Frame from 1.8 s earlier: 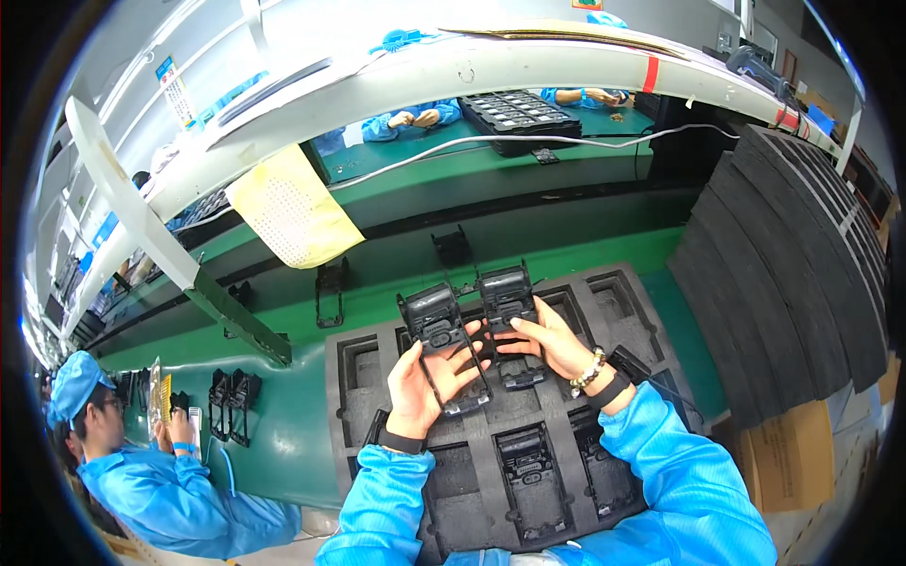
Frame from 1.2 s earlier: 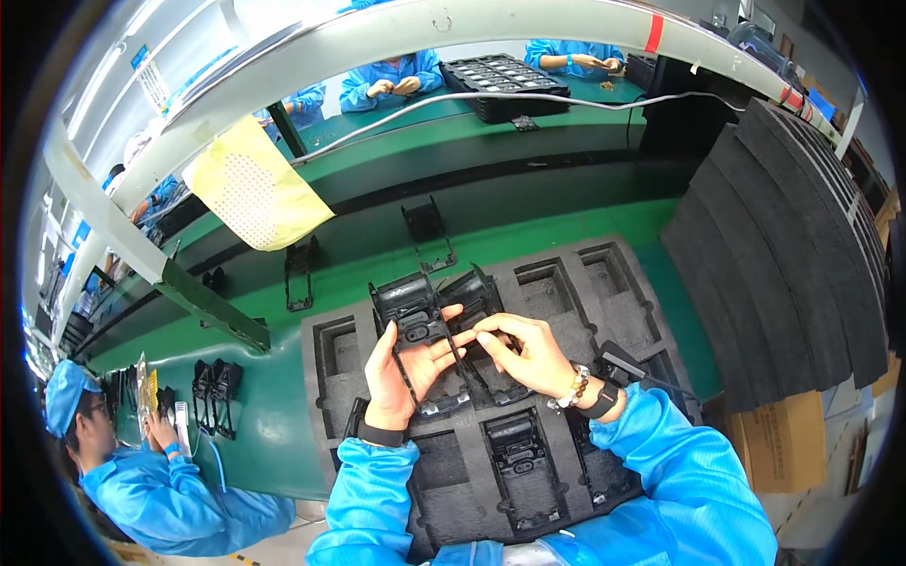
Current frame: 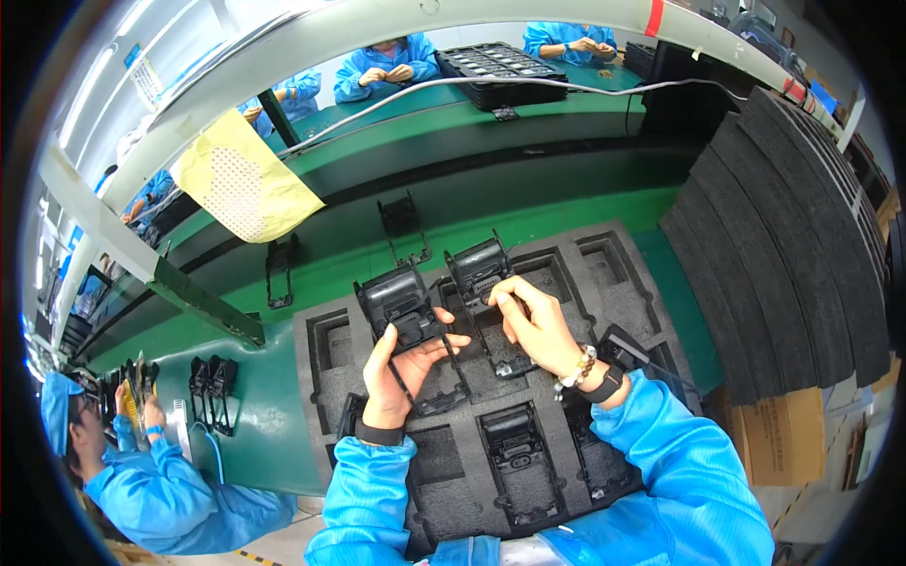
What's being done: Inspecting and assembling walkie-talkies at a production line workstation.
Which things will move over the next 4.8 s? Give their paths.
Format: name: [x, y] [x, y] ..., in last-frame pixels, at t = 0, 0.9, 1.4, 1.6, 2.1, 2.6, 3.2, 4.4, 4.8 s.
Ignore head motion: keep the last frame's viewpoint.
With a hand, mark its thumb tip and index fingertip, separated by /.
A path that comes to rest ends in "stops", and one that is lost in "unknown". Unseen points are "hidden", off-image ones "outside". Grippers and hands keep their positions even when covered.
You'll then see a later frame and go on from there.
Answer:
black plastic housing frame: [409, 333] [419, 326] [432, 333] [441, 333] [444, 333] [444, 331] [413, 315] [421, 320] [420, 305]
black plastic housing frame: [490, 300] [489, 291] [501, 289] [496, 296] [479, 316] [480, 313] [490, 286] [521, 293] [494, 283]
left hand: [386, 322]/[432, 300] [374, 311]/[426, 284] [402, 325]/[428, 286] [451, 333]/[418, 286] [463, 336]/[408, 285] [471, 344]/[404, 281] [398, 305]/[396, 297] [385, 308]/[405, 292] [434, 327]/[416, 297]
right hand: [500, 301]/[496, 303] [515, 284]/[495, 275] [516, 306]/[494, 276] [504, 313]/[486, 285] [486, 345]/[474, 296] [489, 353]/[475, 290] [519, 273]/[488, 276] [522, 269]/[473, 301] [508, 295]/[471, 293]

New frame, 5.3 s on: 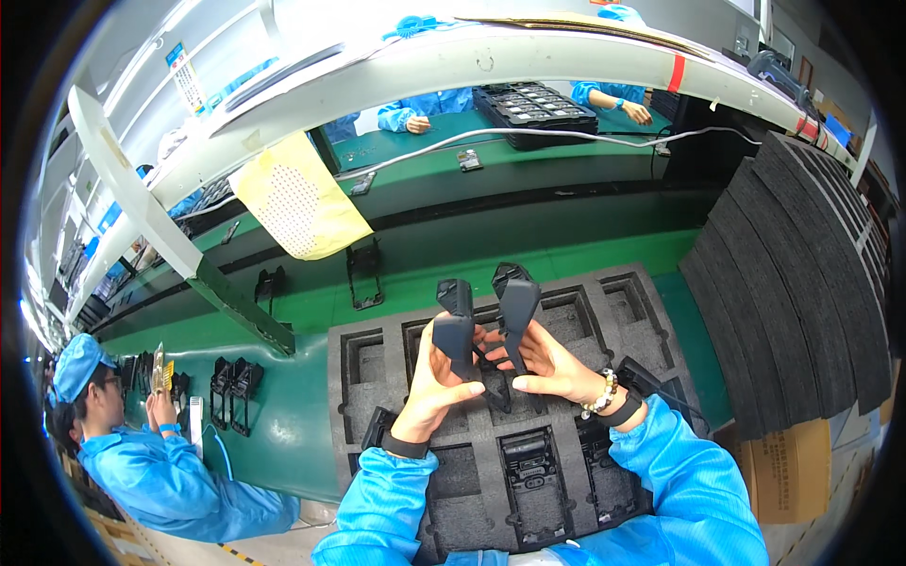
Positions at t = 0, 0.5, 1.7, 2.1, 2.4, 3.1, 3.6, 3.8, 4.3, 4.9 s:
black plastic housing frame: [462, 340] [433, 378] [401, 350] [406, 343] [391, 327] [617, 205] [617, 232] stops
black plastic housing frame: [518, 325] [498, 383] [519, 235] [511, 243] [485, 260] stops
left hand: [483, 389]/[451, 314] [482, 400]/[444, 336] [452, 354]/[446, 303] [457, 353]/[450, 304] [430, 327]/[419, 306] [448, 329]/[457, 313] [452, 330]/[464, 318] [449, 334]/[460, 321] [470, 340]/[476, 327] [502, 498]/[517, 490]
right hand: [514, 386]/[503, 316] [514, 395]/[502, 335] [534, 223]/[527, 224] [521, 238]/[532, 231] [477, 294]/[466, 289] [623, 217]/[621, 218] [632, 238]/[632, 251] [627, 238]/[628, 250] [634, 291]/[627, 287] [625, 458]/[641, 423]

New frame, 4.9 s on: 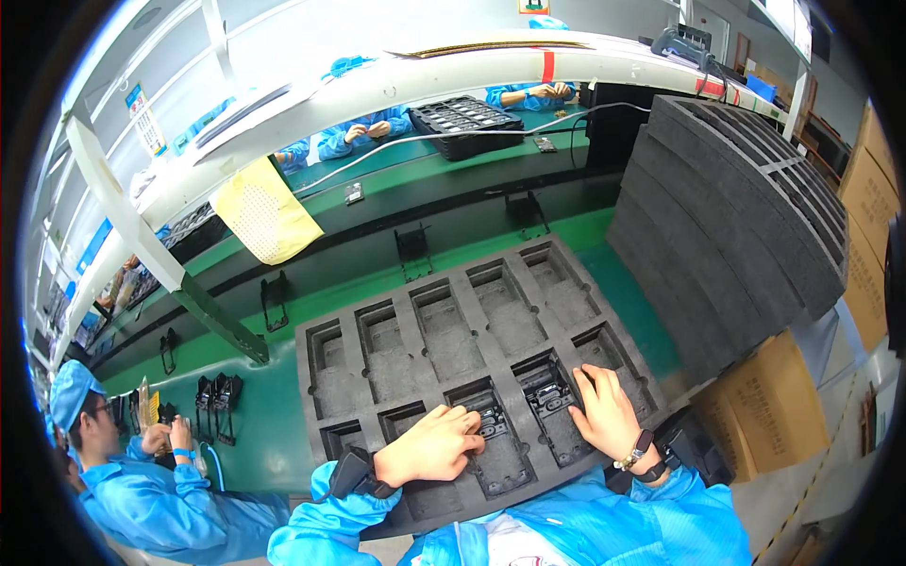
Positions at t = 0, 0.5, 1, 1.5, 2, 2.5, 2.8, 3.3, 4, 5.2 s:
black plastic housing frame: [490, 436] [480, 413] [419, 290] [396, 316] [408, 325] [403, 321] [403, 322] [405, 323] [413, 319] [421, 310]
black plastic housing frame: [552, 406] [550, 405] [534, 260] [467, 293] [458, 296] [456, 297] [456, 298] [457, 297] stops
left hand: [463, 458]/[477, 449] [462, 417]/[456, 408] [398, 291]/[397, 279] [374, 309]/[371, 323] [384, 311]/[414, 300] [368, 307]/[409, 293] unknown
right hand: [575, 409]/[581, 371] [575, 381]/[573, 373] [534, 262]/[523, 233] [465, 299]/[458, 269] [466, 282]/[449, 273] [475, 271]/[440, 284] [475, 270]/[441, 283] [476, 269]/[440, 284] [477, 265]/[438, 283] [483, 259]/[450, 270]

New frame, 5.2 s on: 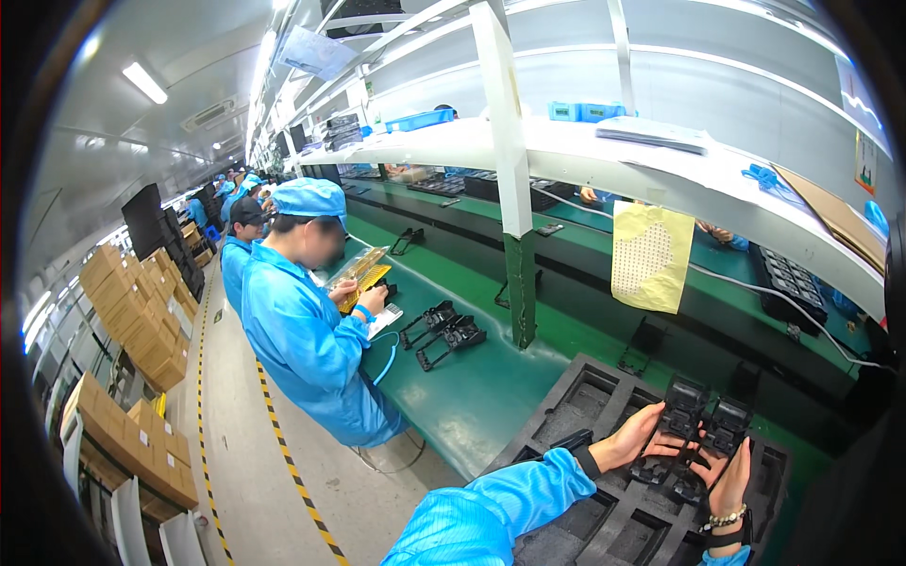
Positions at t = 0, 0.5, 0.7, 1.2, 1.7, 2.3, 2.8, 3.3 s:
black plastic housing frame: [674, 427] [672, 424] [673, 426] [673, 425] [673, 422] [676, 422] [664, 415] [661, 414]
black plastic housing frame: [716, 444] [716, 444] [716, 444] [716, 443] [721, 442] [727, 442] [744, 454] [744, 462]

